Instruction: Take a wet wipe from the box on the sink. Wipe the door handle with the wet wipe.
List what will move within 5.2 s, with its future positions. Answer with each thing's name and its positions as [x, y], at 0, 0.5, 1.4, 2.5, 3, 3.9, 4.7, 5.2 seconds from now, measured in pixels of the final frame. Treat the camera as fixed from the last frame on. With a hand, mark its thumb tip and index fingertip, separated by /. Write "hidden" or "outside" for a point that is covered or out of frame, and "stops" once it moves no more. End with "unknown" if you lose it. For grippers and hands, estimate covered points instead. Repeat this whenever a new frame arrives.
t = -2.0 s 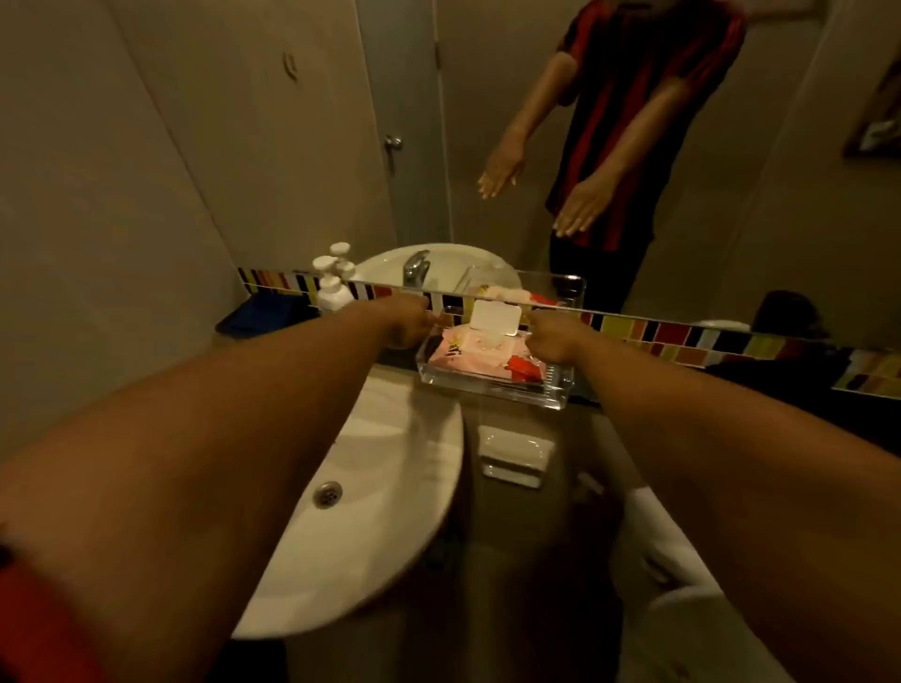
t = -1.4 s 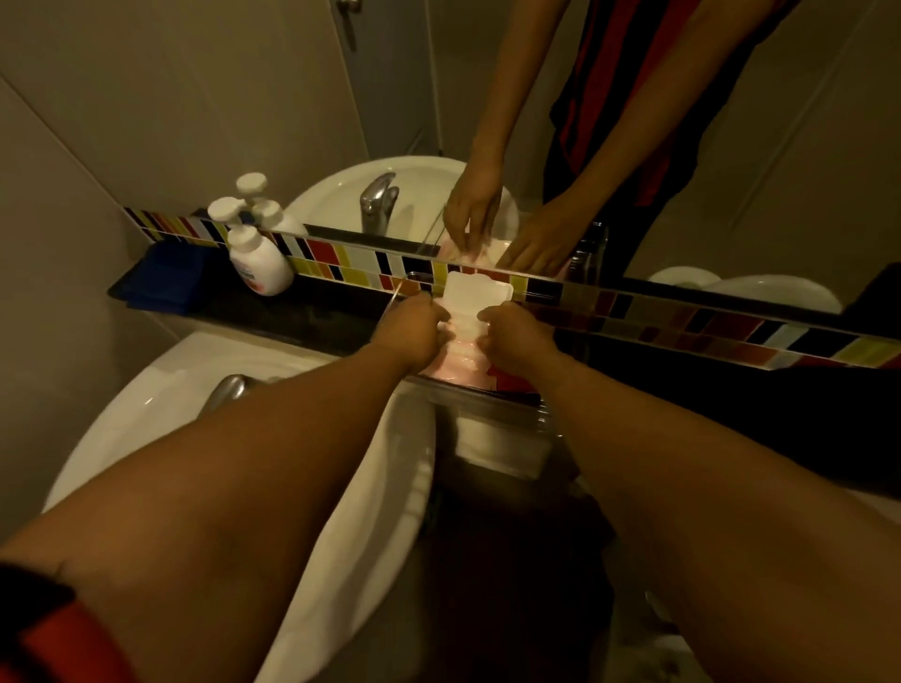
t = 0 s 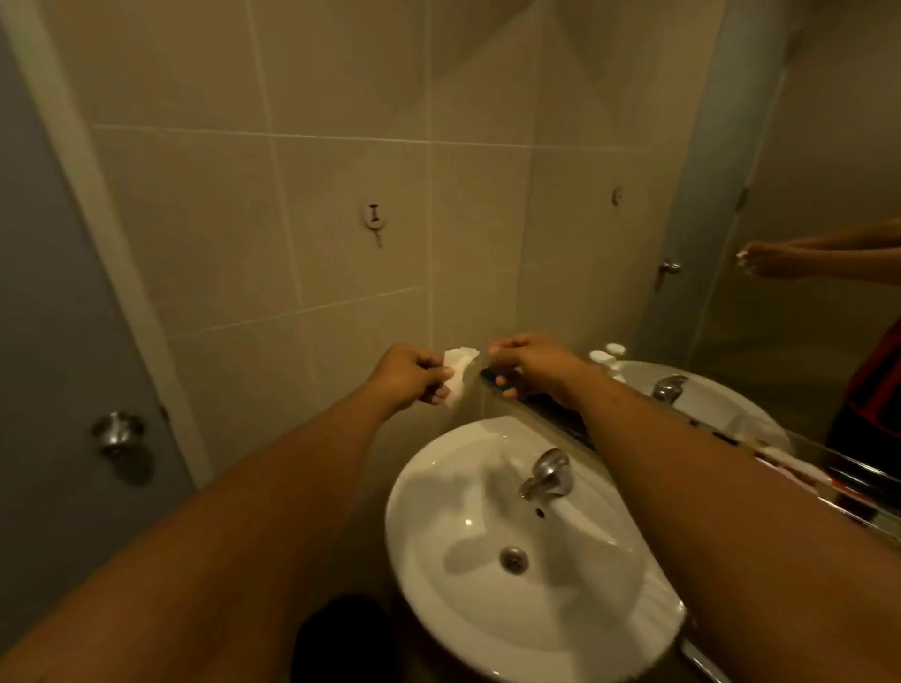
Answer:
white wet wipe: [459, 372] [243, 412] [95, 423] [120, 430] [126, 444] [110, 448] [105, 430] [128, 421]
left hand: [445, 378]/[441, 378] [193, 421]/[191, 431] [81, 379]/[90, 389] [57, 411]/[66, 418] [91, 439]/[79, 441] [34, 398]/[35, 388] [36, 369]/[61, 328] [37, 369]/[64, 330]
right hand: [491, 357]/[490, 359] [284, 392]/[284, 401] [122, 430]/[120, 407] [140, 406]/[162, 406] [164, 422]/[161, 420] [102, 449]/[116, 427] [96, 452]/[112, 431] [114, 420]/[135, 419]

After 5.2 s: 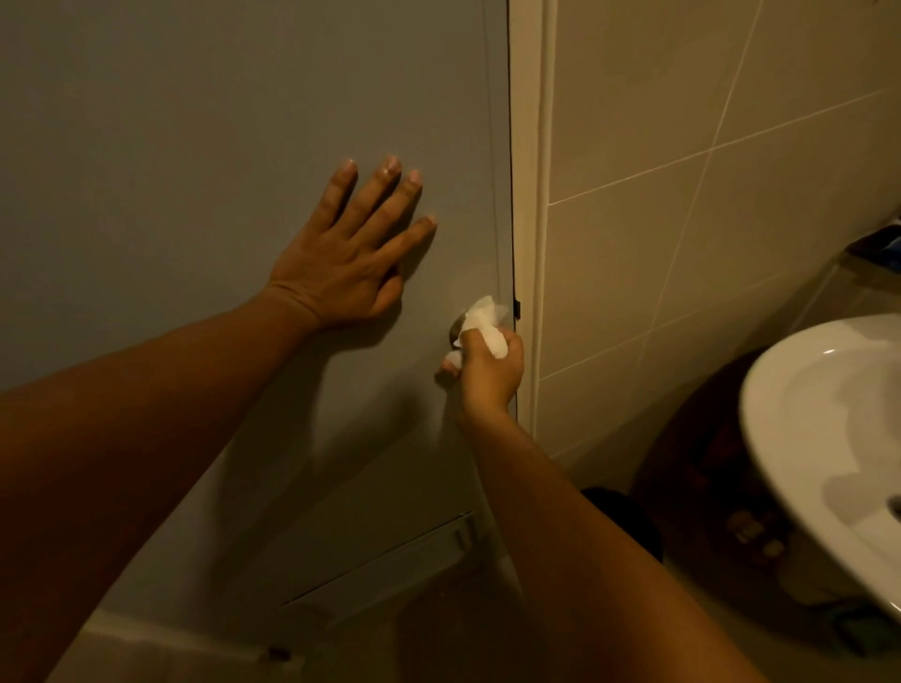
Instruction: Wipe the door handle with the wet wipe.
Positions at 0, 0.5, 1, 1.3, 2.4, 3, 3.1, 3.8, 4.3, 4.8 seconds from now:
white wet wipe: [481, 328] [474, 329] [483, 337] [470, 333] [476, 349] [472, 343] [471, 345] [488, 350] [481, 353] [477, 348]
left hand: [404, 262]/[433, 202] [400, 263]/[431, 203] [402, 263]/[430, 203] [403, 264]/[429, 201] [401, 262]/[430, 199] [408, 265]/[435, 202] [420, 266]/[433, 211] [495, 364]/[479, 330] [487, 373]/[467, 347] [495, 381]/[478, 370]
right hand: [469, 327]/[485, 325] [458, 343]/[474, 326] [473, 332]/[483, 325] [459, 366]/[470, 331] [468, 328]/[475, 321] [503, 335]/[493, 315] [508, 339]/[494, 323] [498, 364]/[489, 339] stops

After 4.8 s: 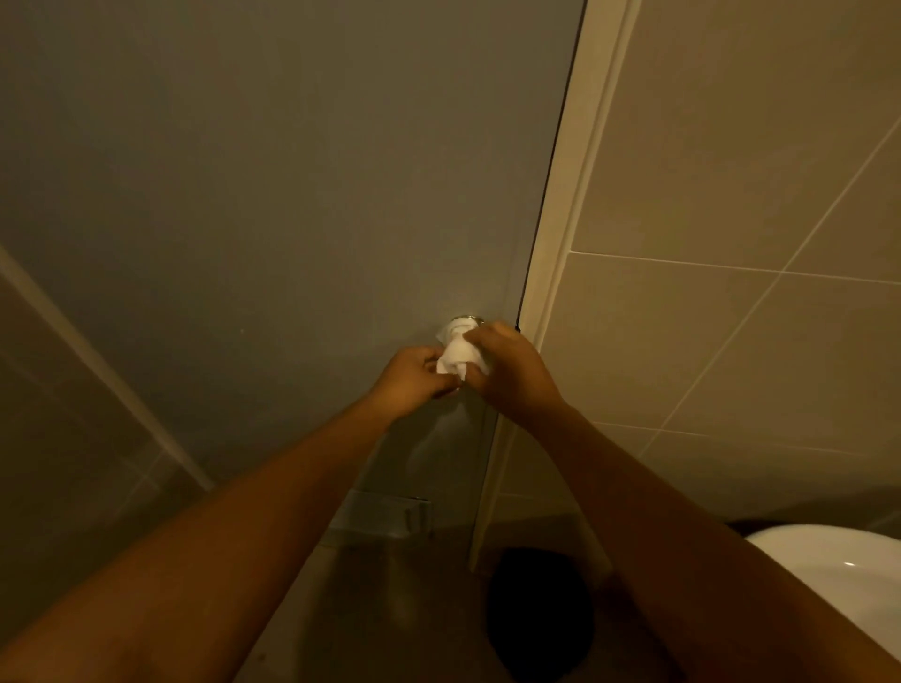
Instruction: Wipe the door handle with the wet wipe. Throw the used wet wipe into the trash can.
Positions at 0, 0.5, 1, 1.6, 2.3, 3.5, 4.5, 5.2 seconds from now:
white wet wipe: [460, 349] [461, 345] [471, 350] [474, 344] [470, 342] [505, 405] [614, 549] [542, 599]
left hand: [459, 384]/[455, 369] [455, 375]/[460, 335] [462, 366]/[467, 336] [461, 366]/[466, 339] [455, 363]/[458, 337] [481, 437]/[476, 431] [579, 561]/[582, 547] [538, 581]/[538, 582]
right hand: [465, 365]/[469, 335] [468, 369]/[476, 350] [464, 370]/[469, 356] [467, 372]/[471, 353] [472, 372]/[471, 357] [520, 442]/[523, 449] [657, 619]/[662, 608] [585, 615]/[586, 609]

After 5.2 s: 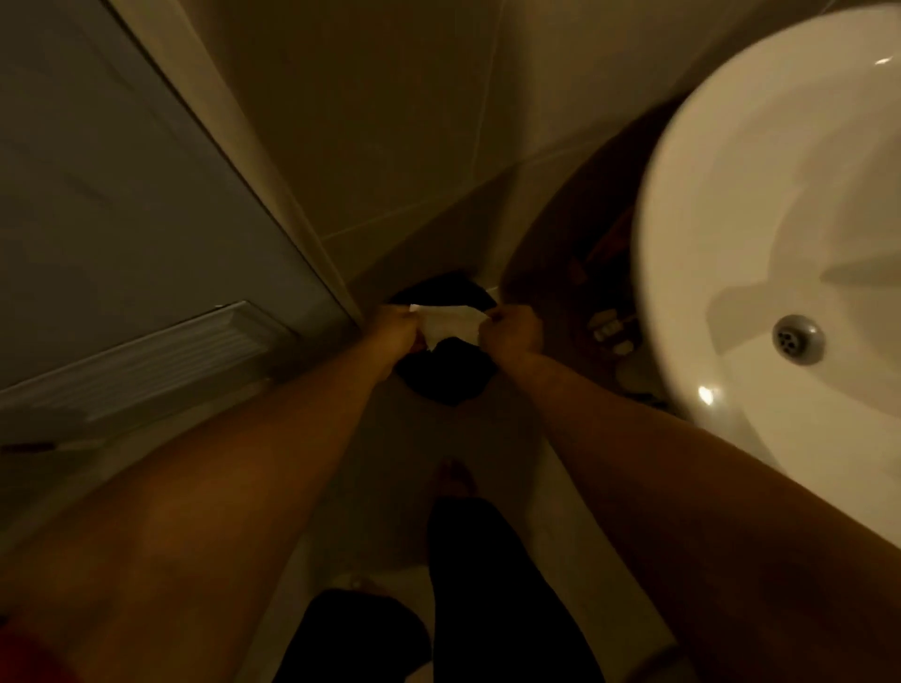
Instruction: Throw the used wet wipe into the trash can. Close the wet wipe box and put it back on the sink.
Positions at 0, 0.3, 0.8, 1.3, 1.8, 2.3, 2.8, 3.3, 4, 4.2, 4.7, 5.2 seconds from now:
white wet wipe: [449, 324] [448, 330] [443, 342] [443, 342] [443, 342] hidden hidden hidden hidden hidden hidden hidden
left hand: [421, 320]/[425, 319] [428, 292]/[422, 305] [422, 215]/[403, 228] unknown
right hand: [491, 325]/[489, 318] [480, 314]/[481, 298] [499, 254]/[503, 246] unknown

